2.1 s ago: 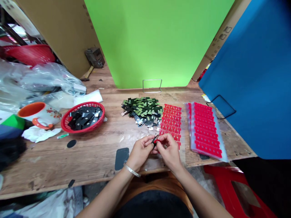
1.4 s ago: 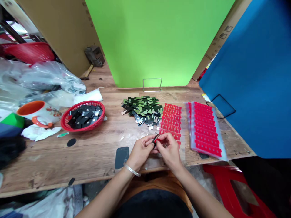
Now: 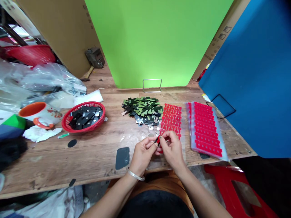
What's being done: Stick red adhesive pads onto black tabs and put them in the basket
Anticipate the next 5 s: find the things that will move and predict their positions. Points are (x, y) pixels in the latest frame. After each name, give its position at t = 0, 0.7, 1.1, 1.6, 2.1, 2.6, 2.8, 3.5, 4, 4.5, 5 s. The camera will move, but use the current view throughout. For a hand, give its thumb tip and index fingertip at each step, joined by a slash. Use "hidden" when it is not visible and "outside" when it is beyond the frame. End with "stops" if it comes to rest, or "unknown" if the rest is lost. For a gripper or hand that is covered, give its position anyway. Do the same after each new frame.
black tab: (157, 140) (157, 142) (158, 142) (153, 151) (92, 119) hidden hidden hidden hidden hidden hidden
red adhesive pad: (159, 140) (159, 138) (159, 141) (155, 146) hidden hidden hidden hidden hidden hidden hidden
black tab: hidden hidden hidden hidden hidden hidden (138, 119) (152, 146) (155, 142) (166, 140) (165, 138)
left hand: (160, 143)/(160, 138) (162, 144)/(160, 140) (161, 144)/(159, 139) (153, 146)/(157, 146) (93, 117)/(96, 119) (139, 122)/(136, 121) (143, 120)/(138, 116) (150, 150)/(153, 146) (159, 140)/(155, 141) (169, 138)/(166, 140) (169, 138)/(165, 139)
right hand: (161, 138)/(163, 139) (159, 138)/(160, 140) (160, 136)/(158, 139) (154, 142)/(154, 149) (161, 143)/(155, 147) (159, 144)/(155, 147) (161, 145)/(158, 149) (157, 145)/(154, 145) (178, 139)/(176, 139) (176, 140)/(174, 140) (176, 141)/(175, 143)

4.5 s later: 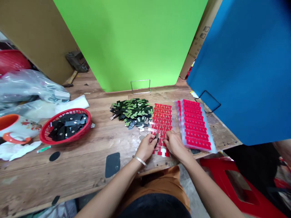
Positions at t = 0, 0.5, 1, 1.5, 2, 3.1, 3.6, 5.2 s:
black tab: (156, 140) (156, 139) (156, 140) (150, 144) (152, 144) (152, 143) (152, 143) (59, 125)
red adhesive pad: hidden (165, 141) (163, 142) (155, 144) (155, 145) (154, 142) (153, 142) hidden
left hand: (160, 138)/(157, 141) (160, 138)/(156, 140) (160, 144)/(157, 139) (155, 149)/(154, 143) (156, 149)/(154, 144) (155, 145)/(155, 142) (155, 145)/(155, 143) (68, 120)/(61, 114)
right hand: (167, 140)/(166, 139) (167, 140)/(166, 142) (162, 142)/(165, 142) (155, 145)/(158, 144) (155, 146)/(157, 145) (159, 142)/(158, 142) (157, 141)/(157, 143) (158, 144)/(156, 145)

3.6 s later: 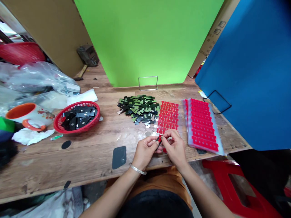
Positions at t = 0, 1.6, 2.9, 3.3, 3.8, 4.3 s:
black tab: (159, 139) (72, 115) hidden hidden hidden hidden
black tab: hidden hidden (143, 143) (146, 142) (145, 139) (163, 142)
left hand: (162, 142)/(161, 139) (80, 111)/(74, 105) (141, 139)/(148, 145) (144, 143)/(146, 142) (145, 141)/(144, 141) (167, 138)/(164, 138)
right hand: (164, 138)/(164, 139) (164, 140)/(163, 142) (149, 141)/(143, 141) (150, 144)/(145, 141) (160, 140)/(156, 137) unknown

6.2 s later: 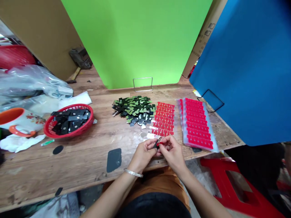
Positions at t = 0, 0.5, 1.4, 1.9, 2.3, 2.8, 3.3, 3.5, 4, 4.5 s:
black tab: hidden hidden hidden hidden hidden hidden hidden (113, 114) (114, 114) (136, 139)
left hand: (162, 149)/(161, 141) (162, 149)/(162, 141) (161, 144)/(161, 140) (162, 145)/(162, 140) (161, 146)/(160, 142) (159, 147)/(160, 143) unknown
right hand: (160, 145)/(162, 143) (160, 144)/(163, 144) (165, 140)/(163, 141) (164, 140)/(164, 141) (162, 141)/(168, 136) (161, 139)/(159, 145) (163, 142)/(161, 146) (161, 143)/(160, 148) (159, 145)/(159, 150) (144, 144)/(142, 144)

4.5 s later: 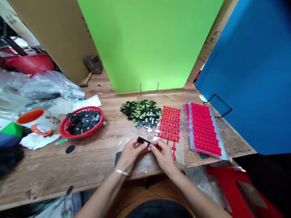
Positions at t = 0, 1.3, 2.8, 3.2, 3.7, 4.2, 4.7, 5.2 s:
black tab: (144, 141) (149, 141) (154, 125) (157, 125) (156, 146) stops
red adhesive pad: hidden hidden (161, 132) (166, 133) (160, 145) stops
left hand: (147, 144)/(146, 141) (152, 140)/(149, 141) (157, 125)/(155, 126) (158, 126)/(157, 126) (158, 150)/(157, 144) (158, 151)/(157, 144) (157, 150)/(157, 143) (157, 148)/(155, 143)
right hand: (152, 147)/(150, 147) (163, 132)/(161, 133) (163, 134)/(162, 134) (167, 135)/(169, 134) (159, 147)/(161, 145) (157, 148)/(160, 146) stops

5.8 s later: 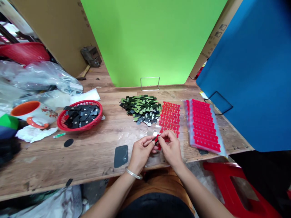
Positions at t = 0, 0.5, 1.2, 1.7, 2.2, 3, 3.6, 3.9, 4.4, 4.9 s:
black tab: (156, 139) (156, 139) (157, 143) (153, 145) hidden hidden hidden hidden hidden hidden
black tab: hidden hidden hidden hidden hidden (137, 131) (138, 137) (141, 140) (142, 136) (157, 126)
right hand: (161, 137)/(161, 139) (161, 137)/(162, 138) (161, 137)/(161, 141) (157, 138)/(155, 143) (155, 140)/(153, 140) (152, 141)/(149, 133) (147, 146)/(144, 138) (149, 146)/(142, 137) (164, 136)/(161, 133) (168, 129)/(166, 129)

